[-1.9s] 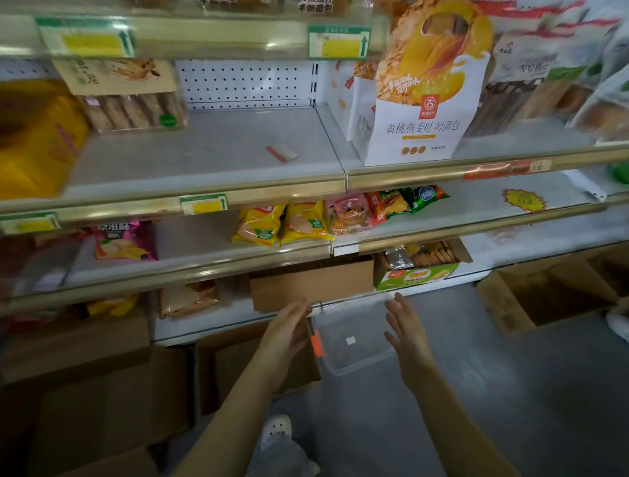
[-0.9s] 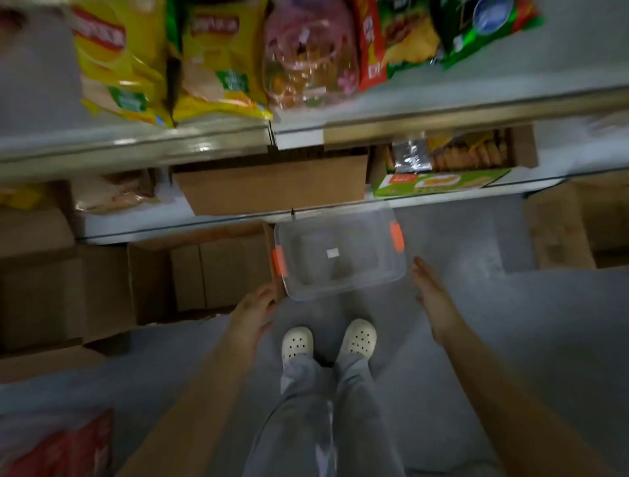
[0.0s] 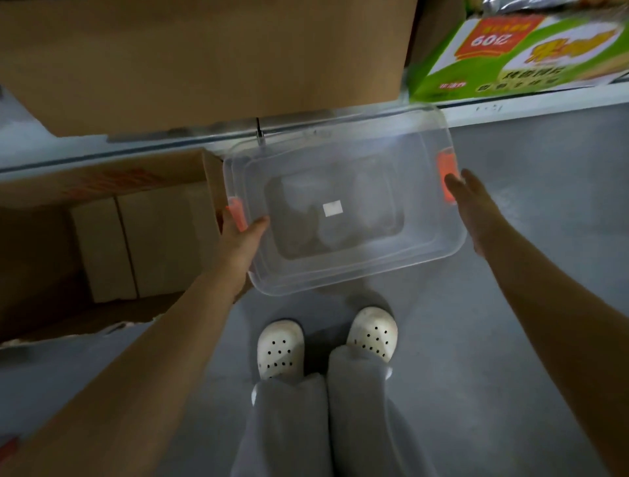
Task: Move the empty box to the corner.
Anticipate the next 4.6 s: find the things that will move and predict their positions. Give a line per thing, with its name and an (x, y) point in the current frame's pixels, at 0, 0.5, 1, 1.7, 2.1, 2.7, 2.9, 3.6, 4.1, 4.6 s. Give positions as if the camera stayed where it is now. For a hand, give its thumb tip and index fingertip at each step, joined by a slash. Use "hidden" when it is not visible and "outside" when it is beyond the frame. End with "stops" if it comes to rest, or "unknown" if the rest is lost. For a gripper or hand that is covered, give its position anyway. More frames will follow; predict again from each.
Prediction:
clear plastic bin with orange latches: (343, 202) (364, 236) hidden hidden hidden hidden hidden hidden hidden hidden
left hand: (265, 215)/(239, 204) (256, 241)/(254, 233) unknown
right hand: (448, 176)/(459, 169) (494, 209)/(484, 222) unknown

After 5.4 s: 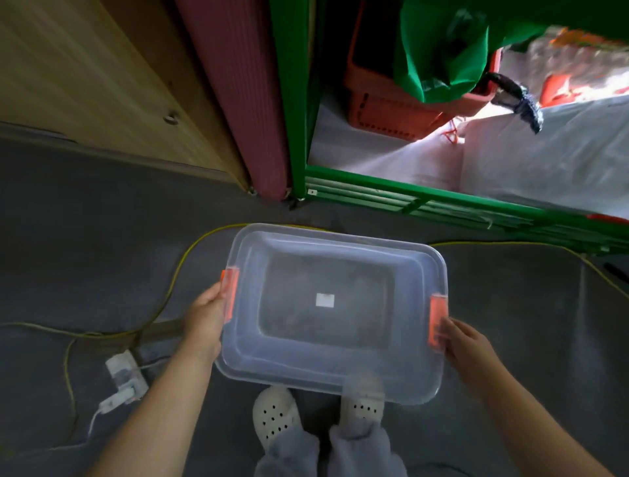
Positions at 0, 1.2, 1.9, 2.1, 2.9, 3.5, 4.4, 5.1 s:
clear plastic bin with orange latches: (331, 311) (283, 332) (283, 332) (283, 332) hidden hidden hidden hidden

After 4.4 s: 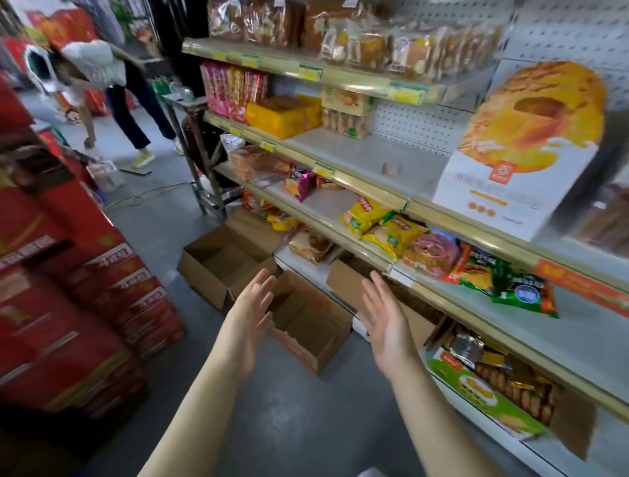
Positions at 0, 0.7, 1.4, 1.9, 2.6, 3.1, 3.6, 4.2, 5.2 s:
torn cardboard box with red print: (305, 320) (305, 320) (305, 320) (305, 320) (303, 314) (302, 294) (294, 260) (307, 248) outside
left hand: (265, 281)/(272, 268) (265, 225)/(268, 221) (244, 239)/(246, 245) (258, 275)/(256, 280) (271, 291)/(266, 292) (262, 270)/(258, 274) (240, 237)/(241, 240) (259, 206)/(260, 211) (451, 325)/(446, 321)
right hand: (379, 285)/(372, 268) (348, 234)/(349, 227) (312, 258)/(319, 263) (320, 293)/(328, 301) (334, 319)/(338, 332) (343, 294)/(347, 307) (344, 255)/(348, 265) (359, 264)/(371, 267) outside

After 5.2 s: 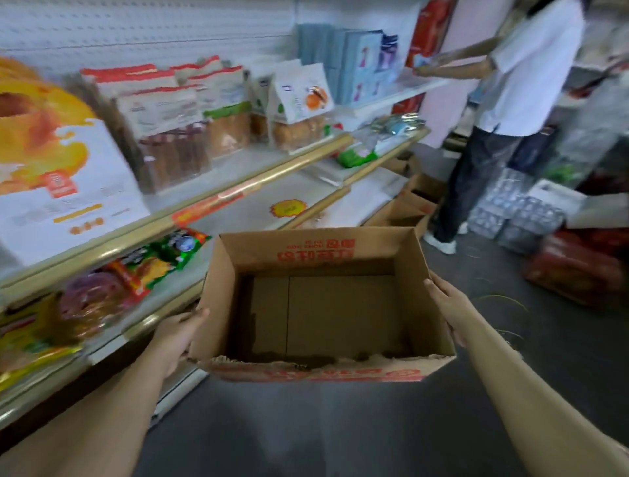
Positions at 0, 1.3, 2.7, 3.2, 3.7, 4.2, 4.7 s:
torn cardboard box with red print: (322, 305) (481, 293) outside outside outside outside outside
left hand: (210, 306)/(200, 310) (400, 229)/(390, 230) outside outside outside outside outside
right hand: (425, 277)/(423, 269) outside outside outside outside outside outside

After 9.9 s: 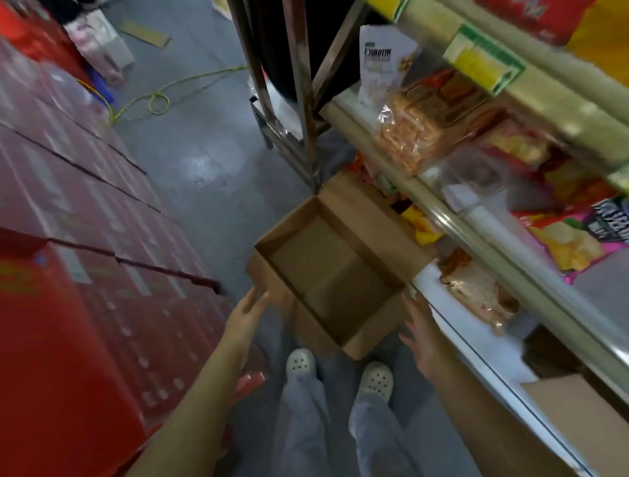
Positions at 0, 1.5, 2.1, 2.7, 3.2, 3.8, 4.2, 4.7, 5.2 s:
large plain cardboard box with flaps: (332, 273) (335, 267) (315, 276) (337, 291) (384, 358) (453, 465) outside outside outside
left hand: (269, 291)/(256, 283) (278, 241)/(266, 230) (244, 252)/(240, 259) (242, 253)/(231, 269) (269, 304)/(265, 327) (305, 334)/(288, 376) (322, 328)/(300, 333) (405, 363)/(357, 342) outside
right hand: (406, 292)/(410, 285) (374, 294)/(391, 297) (374, 304)/(373, 307) (434, 305)/(435, 309) (516, 396)/(510, 392) outside outside outside unknown

